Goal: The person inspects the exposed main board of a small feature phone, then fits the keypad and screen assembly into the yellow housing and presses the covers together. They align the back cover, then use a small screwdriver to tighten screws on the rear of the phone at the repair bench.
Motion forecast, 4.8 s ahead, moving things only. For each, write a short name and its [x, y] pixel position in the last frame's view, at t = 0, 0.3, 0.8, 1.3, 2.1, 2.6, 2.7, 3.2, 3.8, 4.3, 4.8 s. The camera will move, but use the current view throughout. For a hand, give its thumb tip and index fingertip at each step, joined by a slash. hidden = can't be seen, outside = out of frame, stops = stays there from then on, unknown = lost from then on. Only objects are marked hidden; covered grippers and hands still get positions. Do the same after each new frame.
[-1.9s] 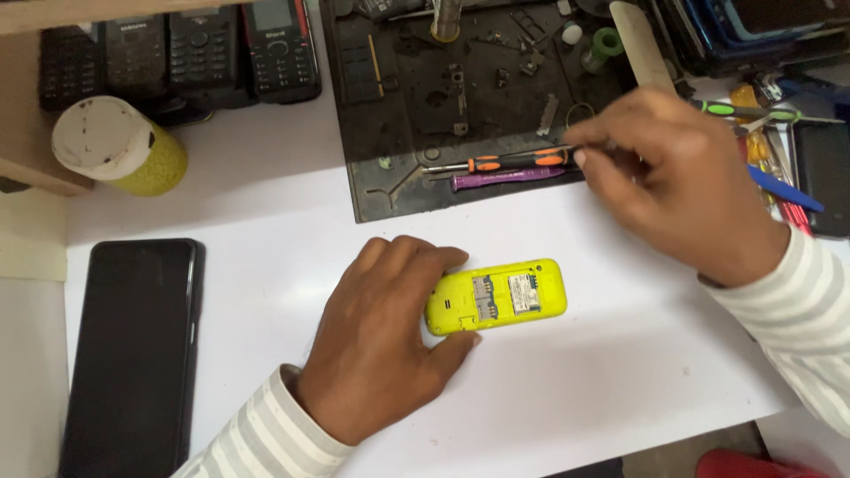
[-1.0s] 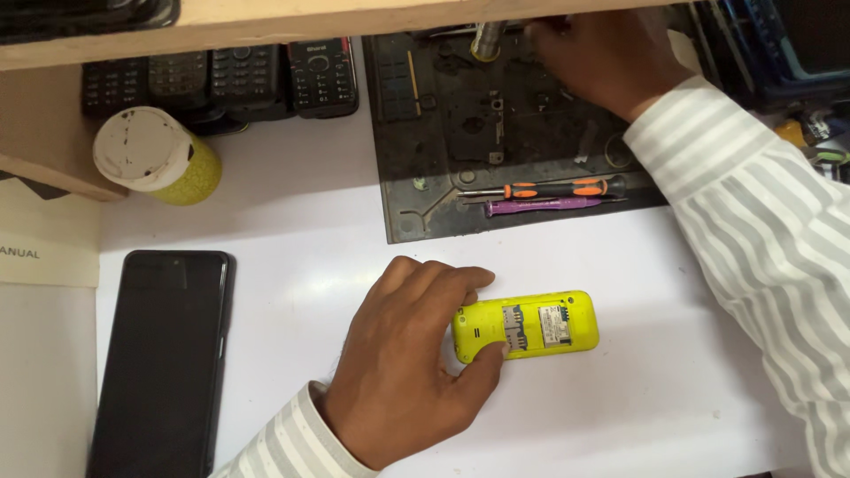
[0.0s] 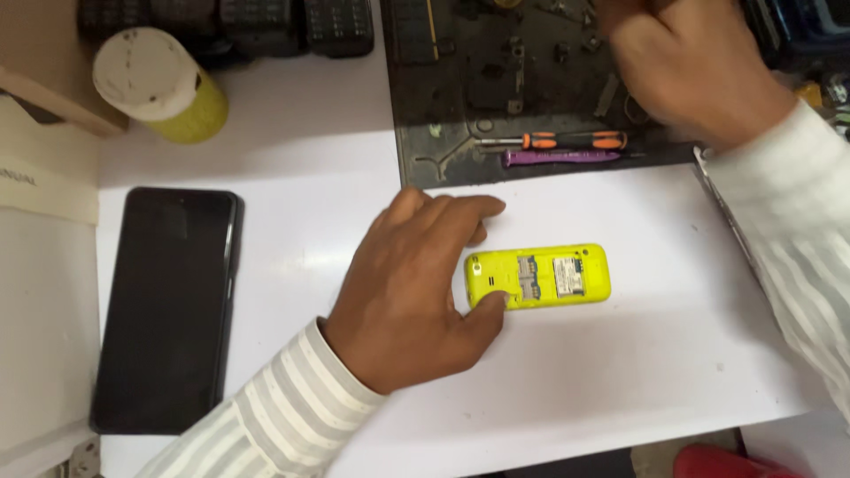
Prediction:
yellow feature phone: [538, 278] [538, 278] [518, 270] [519, 267] [528, 267] [540, 267] [546, 267] [541, 272] [537, 273] [536, 266] [518, 256]
purple precision screwdriver: [567, 157] [567, 157] [567, 157] [567, 157] [567, 157] [567, 157] [567, 157] [567, 157] [567, 157] [614, 114] [629, 251]
orange and black screwdriver: [560, 141] [560, 141] [560, 141] [560, 141] [560, 141] [560, 141] [560, 141] [560, 141] [560, 141] [541, 103] [536, 99]
left hand: [488, 302]/[491, 214] [472, 308]/[505, 208] [475, 294]/[517, 195] [479, 287]/[523, 189] [481, 283]/[522, 191] [479, 283]/[522, 191] [477, 281]/[520, 190] [475, 304]/[504, 208] [470, 305]/[495, 210] [476, 301]/[499, 203] [479, 294]/[485, 193]
right hand: [623, 12]/[615, 9] [609, 248]/[612, 236] [545, 297]/[542, 279] [543, 294]/[550, 277] [552, 305]/[543, 287] [571, 286]/[566, 260] [618, 260]/[616, 228] [706, 238]/[711, 217] [636, 187]/[626, 160] [613, 156]/[635, 136] [576, 285]/[591, 251]

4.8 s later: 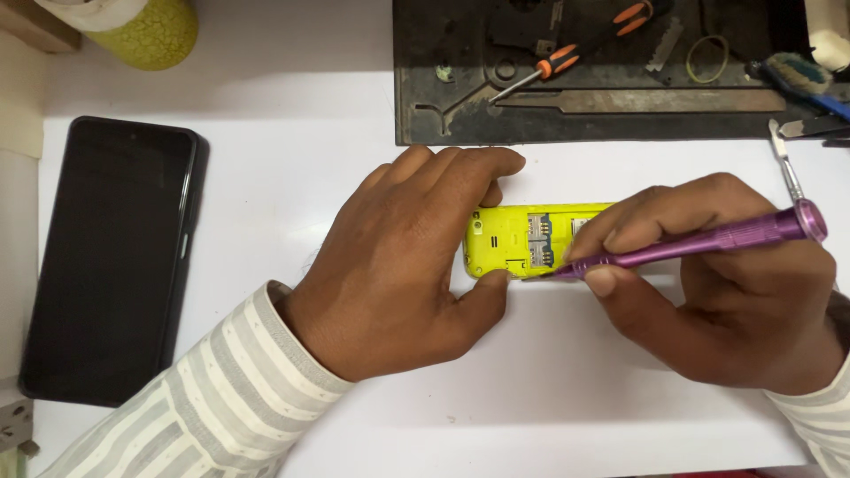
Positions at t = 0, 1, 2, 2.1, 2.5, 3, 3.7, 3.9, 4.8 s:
yellow feature phone: [542, 240] [544, 237] [546, 237] [546, 236] [545, 237] [547, 237] [555, 221] [564, 223] [516, 231]
purple precision screwdriver: [691, 246] [678, 250] [673, 281] [672, 281] [675, 285] [666, 282] [607, 247] [592, 214] [539, 270]
left hand: [490, 279]/[508, 164] [487, 279]/[510, 163] [489, 277]/[514, 164] [490, 276]/[515, 162] [491, 279]/[512, 163] [491, 278]/[513, 163] [537, 274]/[535, 250] [536, 267]/[538, 232] [481, 246]/[506, 195]
right hand: [603, 279]/[627, 241] [590, 272]/[619, 234] [581, 286]/[602, 256] [584, 288]/[604, 258] [582, 284]/[603, 258] [572, 282]/[584, 262] [546, 262]/[583, 249] [588, 253]/[585, 185] [637, 231]/[577, 206]

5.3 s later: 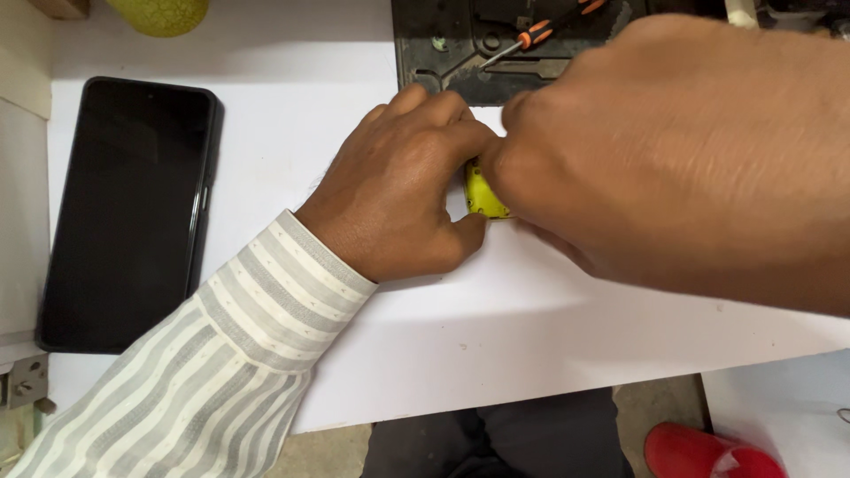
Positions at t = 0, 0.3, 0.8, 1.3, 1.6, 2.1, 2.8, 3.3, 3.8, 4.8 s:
yellow feature phone: [486, 197] [478, 197] [481, 198] [485, 192] [476, 196] [491, 187] [520, 191] [528, 205] [511, 214] [516, 213]
purple precision screwdriver: hidden hidden hidden hidden hidden hidden [668, 89] [634, 128] [727, 58] outside
left hand: [464, 216]/[484, 176] [460, 219]/[477, 175] [463, 220]/[483, 172] [464, 219]/[487, 171] [462, 217]/[476, 181] [472, 213]/[495, 125] [486, 266]/[468, 223] [444, 304]/[472, 279] [454, 256]/[456, 232] [454, 247]/[453, 226]
right hand: [599, 203]/[612, 193] [619, 194]/[602, 189] [612, 195]/[598, 186] [628, 201]/[609, 193] [621, 201]/[610, 200] [622, 216]/[623, 207] [653, 109]/[627, 91] [619, 136]/[606, 141] [709, 55]/[682, 72] outside

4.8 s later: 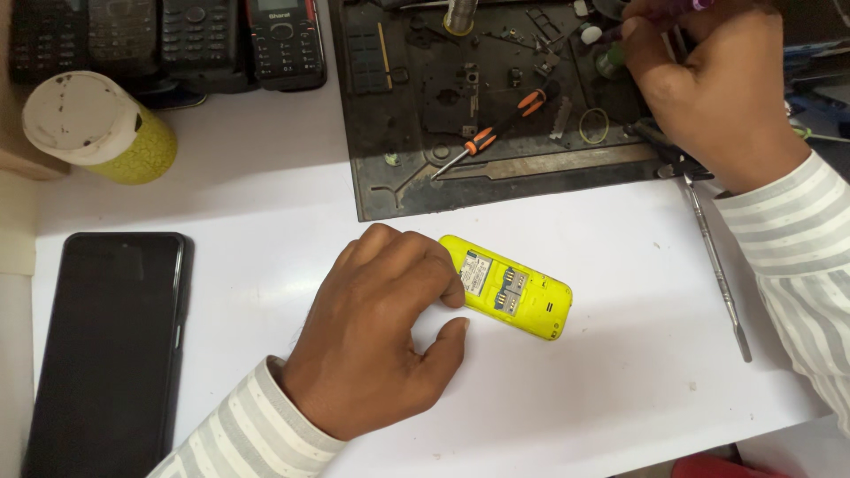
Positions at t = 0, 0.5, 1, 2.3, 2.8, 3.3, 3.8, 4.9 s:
purple precision screwdriver: [660, 16] [720, 99] [638, 191] [625, 215] [618, 222] [657, 218] [683, 256] [695, 283]
left hand: [448, 325]/[444, 307] [462, 313]/[448, 274] [475, 270]/[455, 237] [454, 262]/[451, 262] [456, 265]/[454, 264] [468, 278]/[462, 252] [466, 311]/[479, 219] [456, 314]/[461, 218]
right hand: [655, 39]/[639, 36] [697, 91]/[676, 86] [631, 196]/[595, 190] [607, 223]/[584, 206] [593, 223]/[574, 212] [648, 221]/[619, 207] [672, 257]/[654, 238] [648, 289]/[644, 277]

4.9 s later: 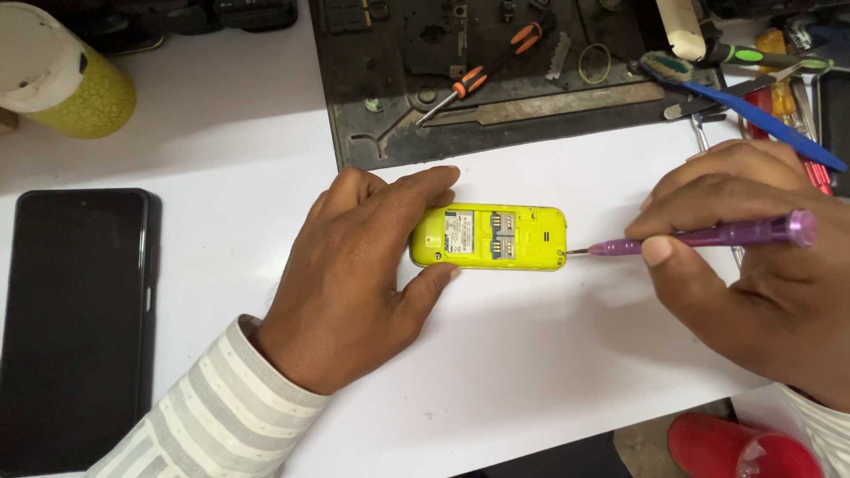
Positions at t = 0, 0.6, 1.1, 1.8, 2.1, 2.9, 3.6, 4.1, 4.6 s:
yellow feature phone: [489, 238] [489, 237] [484, 226] [504, 177] [506, 177] [523, 204] [526, 215] stops
purple precision screwdriver: [697, 238] [674, 234] [632, 197] [587, 131] [573, 137] [567, 197] [560, 211] [565, 216] hidden
left hand: [449, 278]/[451, 176] [450, 278]/[452, 177] [445, 253]/[445, 160] [549, 189]/[541, 161] [547, 191]/[544, 167] [519, 226]/[543, 157] [517, 239]/[535, 177] stops
right hand: [649, 246]/[644, 233] [621, 251]/[623, 238] [574, 208]/[621, 223] [531, 144]/[572, 178] [554, 175]/[599, 148] [596, 193]/[650, 170] [604, 202]/[628, 190] [607, 193]/[604, 183] [614, 204]/[631, 200]

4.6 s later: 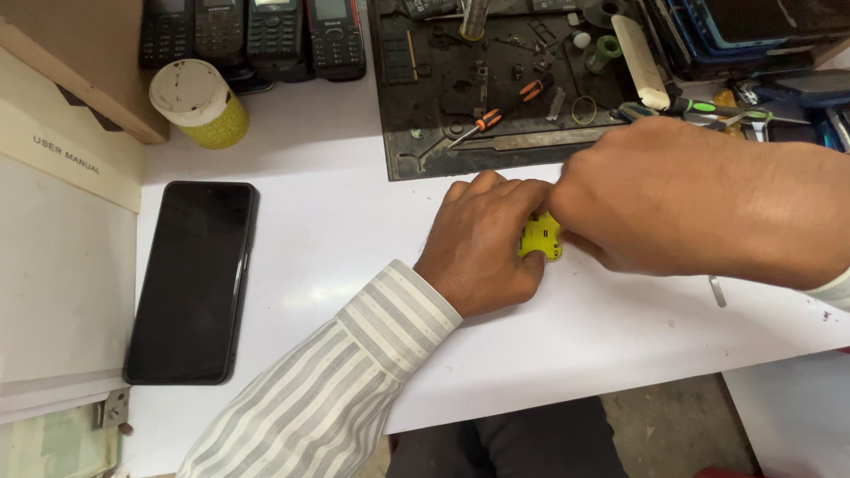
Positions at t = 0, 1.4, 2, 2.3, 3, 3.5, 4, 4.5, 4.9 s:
yellow feature phone: [539, 238] [541, 238] [540, 238] [538, 239] [538, 240] [536, 240] [507, 236] [501, 248] [498, 249]
purple precision screwdriver: hidden hidden hidden hidden hidden [576, 239] [613, 98] [626, 50] [590, 65]
left hand: [531, 260]/[548, 203] [531, 258]/[553, 200] [533, 259]/[555, 198] [531, 257]/[554, 205] [531, 260]/[553, 190] [530, 261]/[549, 176] [503, 264]/[503, 164] [479, 276]/[477, 190] [475, 273]/[471, 190]
right hand: [610, 229]/[624, 226] [621, 231]/[635, 226] [635, 238]/[640, 233] [616, 236]/[599, 218] [629, 234]/[629, 227] [616, 240]/[581, 214] [612, 108]/[617, 94] [621, 53]/[611, 44] [583, 66]/[578, 50]

